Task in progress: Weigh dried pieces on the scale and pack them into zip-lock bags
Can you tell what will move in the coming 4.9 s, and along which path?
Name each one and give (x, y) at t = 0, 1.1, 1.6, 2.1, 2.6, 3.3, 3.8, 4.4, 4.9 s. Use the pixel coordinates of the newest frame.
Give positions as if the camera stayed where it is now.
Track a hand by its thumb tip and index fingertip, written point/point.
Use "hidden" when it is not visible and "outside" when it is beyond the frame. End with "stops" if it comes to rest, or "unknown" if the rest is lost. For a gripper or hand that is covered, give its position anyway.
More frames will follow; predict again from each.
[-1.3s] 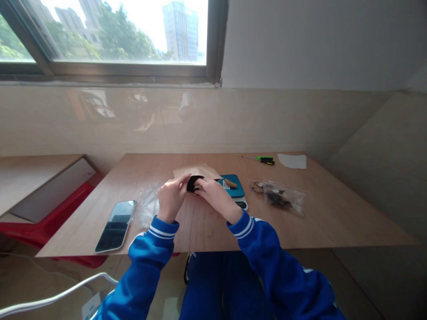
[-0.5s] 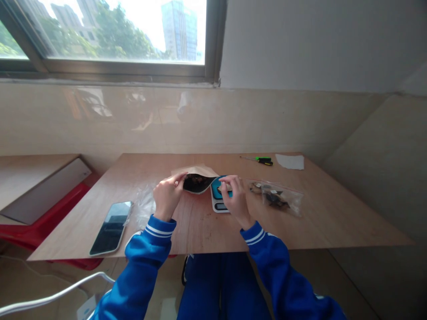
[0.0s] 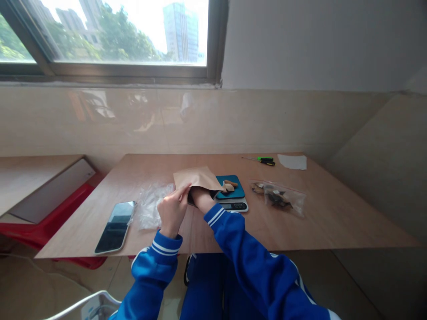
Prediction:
left hand: (187, 190)/(187, 184) (186, 190)/(187, 183) (185, 181)/(185, 176) (181, 175)/(179, 172) (180, 176)/(179, 173) (181, 177)/(179, 174) (180, 177)/(179, 174) (183, 181)/(181, 178) (183, 183)/(182, 178)

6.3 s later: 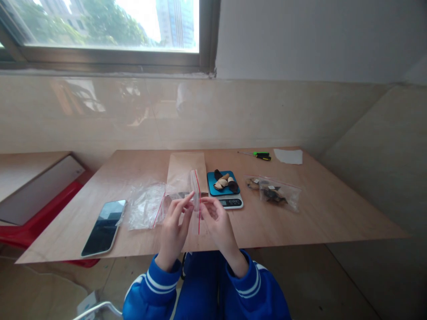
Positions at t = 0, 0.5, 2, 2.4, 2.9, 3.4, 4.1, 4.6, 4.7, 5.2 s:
clear zip-lock bag with red seal: (191, 196) (186, 199) (200, 192) (198, 192) (198, 190) (194, 192) (191, 196) (199, 199) (200, 200) (206, 214)
bunch of large tan and dark dried pieces: (225, 182) (226, 183) (210, 184) (207, 185) (205, 178) (194, 192) (192, 197) (199, 198) (200, 199) (208, 219)
left hand: (191, 209)/(193, 194) (175, 202)/(175, 188) (192, 194)/(193, 190) (190, 195)/(188, 189) (190, 193)/(189, 186) (183, 194)/(184, 186) (180, 196)/(183, 184) (187, 193)/(192, 184) (189, 195)/(194, 186) (201, 198)/(209, 195)
right hand: (200, 204)/(200, 200) (225, 186)/(228, 181) (215, 170)/(208, 165) (216, 182)/(214, 175) (208, 177)/(207, 163) (213, 168)/(209, 163) (209, 169)/(208, 168) (208, 178)/(203, 172) (214, 176)/(207, 168) (221, 198)/(216, 199)

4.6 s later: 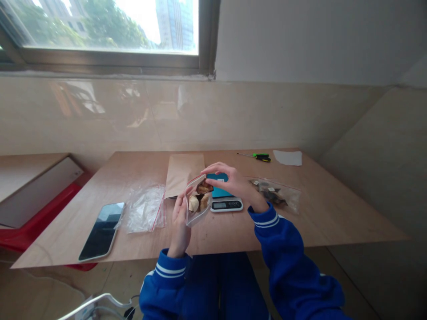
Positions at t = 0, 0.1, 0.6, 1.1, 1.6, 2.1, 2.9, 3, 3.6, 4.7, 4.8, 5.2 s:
clear zip-lock bag with red seal: (198, 202) (199, 203) (206, 217) (221, 227) (223, 237) (225, 231) (227, 233) (226, 232) (222, 232) (218, 234) stops
bunch of large tan and dark dried pieces: (199, 201) (199, 202) (206, 221) (222, 231) (227, 240) (226, 233) (228, 235) (227, 234) (223, 235) (218, 236) stops
left hand: (186, 196)/(192, 187) (189, 197)/(193, 188) (200, 201)/(208, 198) (205, 217)/(209, 217) (191, 215)/(196, 222) (189, 219)/(192, 219) (190, 221)/(191, 221) (189, 221)/(189, 218) (186, 222)/(186, 218) (187, 222)/(189, 221) (188, 223)/(189, 222) (187, 226)/(188, 226)
right hand: (208, 180)/(203, 174) (213, 179)/(206, 170) (221, 201)/(215, 202) (239, 211)/(234, 210) (256, 214)/(249, 216) (263, 216)/(253, 217) (269, 216)/(256, 215) (266, 216)/(255, 213) (260, 216)/(253, 214) (246, 220)/(242, 220) (249, 220)/(244, 220) (249, 221)/(245, 225)

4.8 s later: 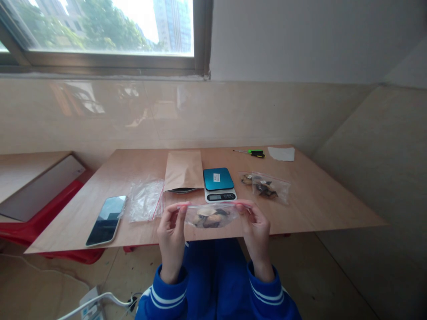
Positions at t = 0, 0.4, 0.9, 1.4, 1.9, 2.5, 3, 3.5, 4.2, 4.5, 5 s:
clear zip-lock bag with red seal: (211, 217) (212, 218) (210, 220) (210, 221) (210, 222) (206, 223) (203, 224) (213, 226) (211, 226) (213, 227) (213, 230)
bunch of large tan and dark dried pieces: (211, 218) (212, 219) (210, 224) (210, 224) (208, 226) (204, 225) (202, 227) (213, 229) (210, 229) (212, 229) (213, 233)
left hand: (184, 208)/(185, 208) (183, 210)/(185, 211) (187, 211)/(186, 210) (187, 210)/(187, 216) (185, 208)/(186, 213) (183, 210)/(184, 218) (179, 210)/(180, 215) (197, 215)/(197, 215) (196, 214)/(195, 215) (196, 214)/(195, 216) (202, 219)/(201, 216)
right hand: (238, 205)/(234, 206) (238, 205)/(235, 210) (238, 206)/(230, 200) (237, 206)/(235, 207) (236, 205)/(233, 210) (226, 211)/(223, 209) (225, 212)/(223, 213) (232, 210)/(231, 214) (224, 213)/(224, 214) (225, 212)/(227, 215) (225, 218)/(222, 215)

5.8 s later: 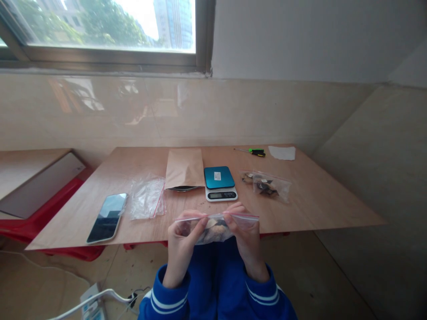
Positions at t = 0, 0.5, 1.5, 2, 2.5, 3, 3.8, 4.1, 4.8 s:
clear zip-lock bag with red seal: (216, 228) (214, 228) (215, 229) (216, 228) (248, 205) (272, 196) (265, 181) stops
bunch of large tan and dark dried pieces: (216, 230) (214, 231) (214, 231) (216, 230) (248, 213) (269, 200) (266, 185) stops
left hand: (205, 219)/(204, 218) (201, 216)/(201, 218) (207, 218)/(206, 218) (211, 217)/(211, 216) (200, 202)/(208, 200) (180, 189)/(184, 176) (181, 168)/(182, 165) (185, 172)/(186, 169) (186, 173)/(188, 169)
right hand: (224, 214)/(224, 218) (223, 216)/(223, 217) (219, 216)/(219, 220) (216, 214)/(216, 220) (251, 191)/(258, 186) (269, 196)/(284, 187) (195, 183)/(183, 180) (185, 175)/(180, 175) unknown

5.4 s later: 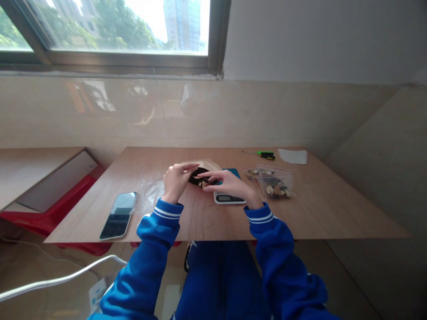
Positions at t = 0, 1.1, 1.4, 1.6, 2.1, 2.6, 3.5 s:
brown kraft paper pouch: (201, 172) (198, 162) (198, 163) (198, 163) (196, 164) stops
handful of small brown dried pieces: (205, 182) (227, 179) stops
left hand: (196, 167)/(197, 165) (190, 151)/(189, 150) (190, 152)/(189, 152) (190, 153)/(188, 153) (188, 164)/(187, 162) (188, 180)/(190, 178) (186, 177)/(188, 175)
right hand: (205, 190)/(197, 177) (225, 185)/(220, 177) (225, 186)/(222, 176) (233, 178)/(228, 171) (240, 184)/(235, 178) (241, 186)/(235, 183) (240, 186)/(236, 185)

